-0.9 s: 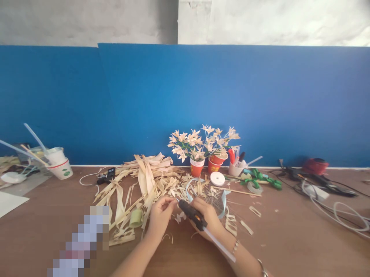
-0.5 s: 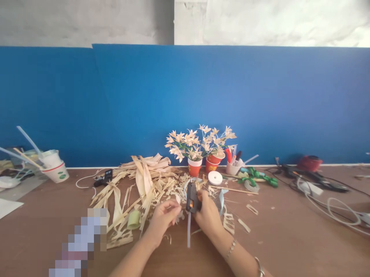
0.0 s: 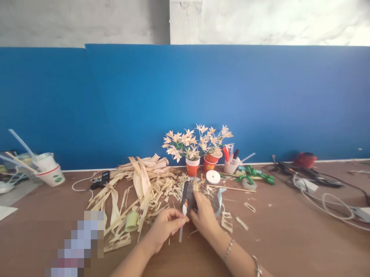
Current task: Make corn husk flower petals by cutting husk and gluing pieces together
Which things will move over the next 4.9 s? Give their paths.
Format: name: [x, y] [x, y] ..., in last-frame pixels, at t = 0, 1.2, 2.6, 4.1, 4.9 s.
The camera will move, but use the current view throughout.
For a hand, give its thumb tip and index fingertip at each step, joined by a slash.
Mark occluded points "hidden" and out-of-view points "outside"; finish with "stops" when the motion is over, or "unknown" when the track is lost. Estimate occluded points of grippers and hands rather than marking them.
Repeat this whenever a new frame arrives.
black hot glue gun: [188, 197] [188, 209] [189, 209] [244, 197] [244, 197]
small corn husk flower: [184, 210] [171, 201] [172, 201] [170, 199] [173, 202]
left hand: [187, 219]/[185, 222] [173, 200]/[173, 204] [172, 201]/[172, 205] [169, 198]/[169, 201] [174, 202]/[175, 206]
right hand: [194, 210]/[188, 197] [185, 216]/[185, 216] [187, 216]/[185, 214] [189, 210]/[186, 210] [177, 201]/[178, 203]

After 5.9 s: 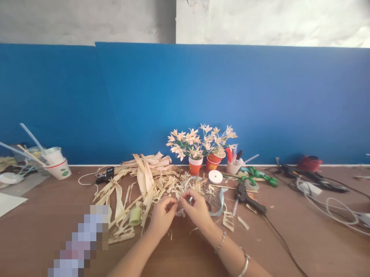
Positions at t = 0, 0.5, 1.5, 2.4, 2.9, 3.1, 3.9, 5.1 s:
small corn husk flower: [178, 200] [178, 199] [181, 201] [180, 201] [180, 202] [180, 202] [181, 197] [173, 193]
left hand: [177, 204]/[179, 207] [178, 201]/[177, 205] [183, 206]/[178, 204] [179, 208]/[179, 208] [179, 209]/[180, 209] [179, 209]/[180, 209] [180, 204]/[177, 201] [171, 193]/[173, 195]
right hand: [183, 199]/[182, 201] [187, 192]/[183, 188] [182, 194]/[182, 199] [182, 196]/[181, 201] [182, 196]/[182, 203] [182, 196]/[182, 203] [183, 192]/[184, 198] [186, 190]/[186, 195]

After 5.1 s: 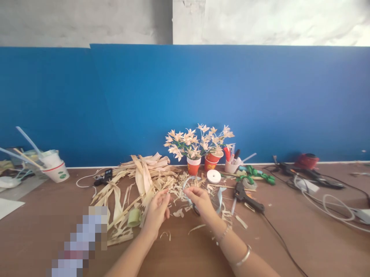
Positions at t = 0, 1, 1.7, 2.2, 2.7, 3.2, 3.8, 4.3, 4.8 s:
small corn husk flower: [172, 193] [176, 199] stops
left hand: [169, 193]/[171, 196] [174, 202]/[176, 202] [173, 204]/[176, 205] [172, 205]/[175, 205] [173, 205]/[175, 206] [175, 203]/[177, 204] [178, 203]/[177, 207] [180, 205]/[179, 210] [177, 201]/[176, 204]
right hand: [184, 190]/[184, 195] [178, 201]/[177, 199] [179, 203]/[178, 198] [179, 199]/[181, 200] [178, 197]/[181, 201] [181, 195]/[184, 199] [180, 197]/[182, 193] [180, 197]/[182, 193] [247, 198]/[246, 193]

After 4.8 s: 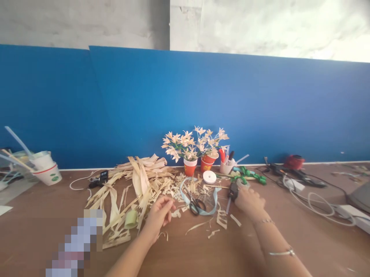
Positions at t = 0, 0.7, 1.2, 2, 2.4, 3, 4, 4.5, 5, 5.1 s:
black hot glue gun: [235, 191] [233, 179] [185, 208] [185, 209] [186, 208] [218, 190] [232, 193] stops
small corn husk flower: [175, 199] [173, 198] [171, 197] [172, 198] [172, 197] hidden [166, 193] [168, 195] stops
small corn husk petal: hidden hidden hidden hidden hidden hidden [172, 204] [171, 195] stops
right hand: [241, 197]/[240, 193] [225, 183]/[225, 183] [187, 212]/[186, 213] [190, 215]/[186, 213] [188, 213]/[188, 213] [224, 200]/[218, 191] [180, 204]/[175, 205] [175, 196]/[170, 195] [176, 196]/[174, 198] [176, 196]/[174, 198]

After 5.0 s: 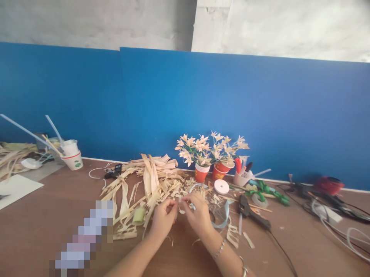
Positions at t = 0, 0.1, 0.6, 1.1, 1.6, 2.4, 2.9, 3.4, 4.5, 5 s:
small corn husk flower: [179, 201] [179, 201] [179, 201] [180, 202] [180, 199] [180, 201] [179, 200] [180, 202] [179, 200] [171, 198]
left hand: [179, 204]/[178, 209] [179, 205]/[178, 210] [178, 206]/[178, 210] [178, 208]/[180, 211] [180, 202]/[178, 209] [175, 206]/[179, 204] [176, 203]/[177, 203] [178, 206]/[180, 205] [179, 204]/[179, 203] [171, 196]/[168, 199]
right hand: [185, 201]/[182, 203] [185, 201]/[182, 203] [184, 202]/[182, 204] [185, 202]/[182, 203] [189, 202]/[185, 197] [186, 204]/[183, 204] [186, 199]/[183, 198] [186, 199]/[184, 201] [184, 201]/[182, 203] [191, 194]/[190, 196]

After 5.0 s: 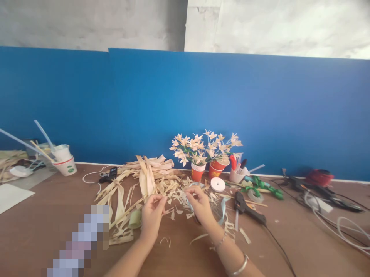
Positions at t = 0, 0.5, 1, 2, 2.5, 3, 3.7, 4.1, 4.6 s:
black hot glue gun: [244, 206] [244, 206] [244, 206] [244, 206] [241, 200] [245, 192] [187, 213] stops
small corn husk flower: [168, 199] [177, 198] [178, 206] [177, 203] [174, 202] stops
left hand: [167, 197]/[165, 200] [172, 199]/[176, 199] [177, 205]/[177, 209] [174, 206]/[175, 208] [173, 202]/[173, 205] [173, 199]/[171, 201] [171, 199]/[171, 203] stops
right hand: [187, 193]/[186, 196] [183, 196]/[181, 199] [191, 189]/[190, 191] [182, 199]/[182, 202] [244, 201]/[243, 199] [244, 200]/[244, 194] [190, 218]/[187, 214] stops

